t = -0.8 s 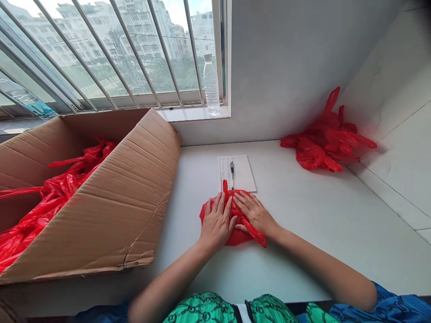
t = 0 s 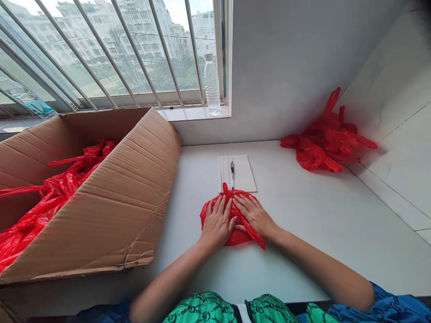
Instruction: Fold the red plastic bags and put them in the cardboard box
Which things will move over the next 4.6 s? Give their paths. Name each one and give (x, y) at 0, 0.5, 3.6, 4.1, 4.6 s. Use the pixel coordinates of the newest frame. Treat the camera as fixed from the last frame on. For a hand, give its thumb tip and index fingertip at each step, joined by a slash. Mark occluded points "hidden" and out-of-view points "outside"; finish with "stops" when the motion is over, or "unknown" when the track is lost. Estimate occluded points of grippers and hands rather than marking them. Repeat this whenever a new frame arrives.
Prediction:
red plastic bag: hidden hidden (320, 149) (318, 149) (310, 163)
right hand: (235, 225)/(232, 200) (236, 225)/(233, 203) (271, 184)/(265, 193) (314, 136)/(333, 125) (308, 163)/(328, 146)

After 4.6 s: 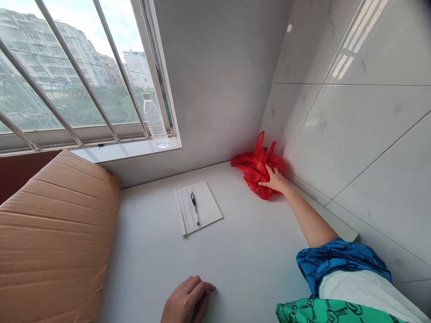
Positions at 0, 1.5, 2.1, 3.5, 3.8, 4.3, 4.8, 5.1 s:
red plastic bag: (261, 181) (218, 258) (214, 253) (214, 244) (218, 248) (208, 248) (205, 247) (211, 249)
right hand: (261, 181)/(268, 164) (228, 260)/(225, 243) (223, 238)/(218, 228) (225, 234)/(223, 232) (228, 233)/(227, 232) (225, 244)/(215, 230) (227, 245)/(222, 217) (236, 237)/(219, 218)

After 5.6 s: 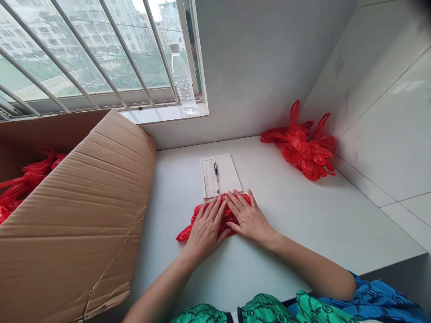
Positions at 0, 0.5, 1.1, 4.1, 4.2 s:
red plastic bag: (221, 214) (220, 216) (223, 235) hidden hidden
right hand: (227, 223)/(223, 197) (229, 223)/(225, 200) (242, 216)/(235, 208) (309, 131)/(306, 130) (305, 132)/(298, 132)

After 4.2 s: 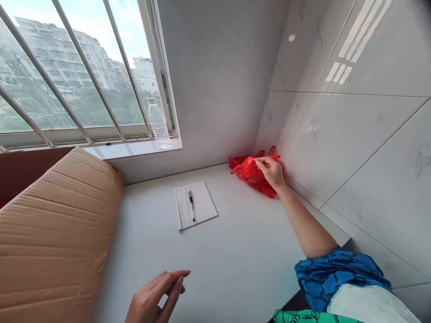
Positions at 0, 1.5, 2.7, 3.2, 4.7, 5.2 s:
red plastic bag: (255, 170) (211, 246) (215, 248) stops
left hand: (182, 280)/(189, 271) (190, 236)/(193, 230) (218, 261)/(212, 232) (217, 265)/(210, 234) unknown
right hand: (257, 162)/(254, 161) (223, 228)/(237, 234) (208, 252)/(203, 227) (208, 257)/(203, 230) stops

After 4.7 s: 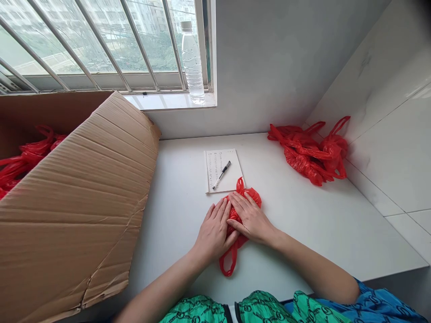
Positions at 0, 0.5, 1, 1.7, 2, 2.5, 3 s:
right hand: (228, 222)/(227, 197) (228, 222)/(228, 196) (228, 222)/(228, 197) (229, 221)/(228, 197) (228, 221)/(228, 197) (228, 221)/(228, 197) (261, 191)/(254, 186)

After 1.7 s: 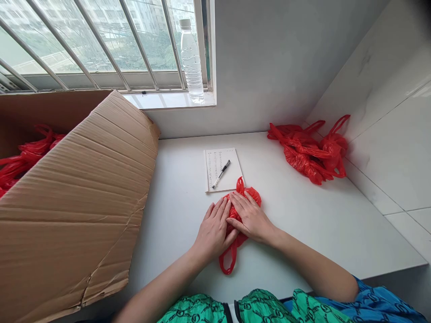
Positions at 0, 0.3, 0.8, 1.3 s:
left hand: (235, 228)/(234, 201) (235, 228)/(235, 201) (235, 228)/(235, 201) (227, 210)/(228, 197)
right hand: (228, 220)/(228, 196) (228, 220)/(227, 196) (228, 220)/(227, 196) (261, 189)/(254, 185)

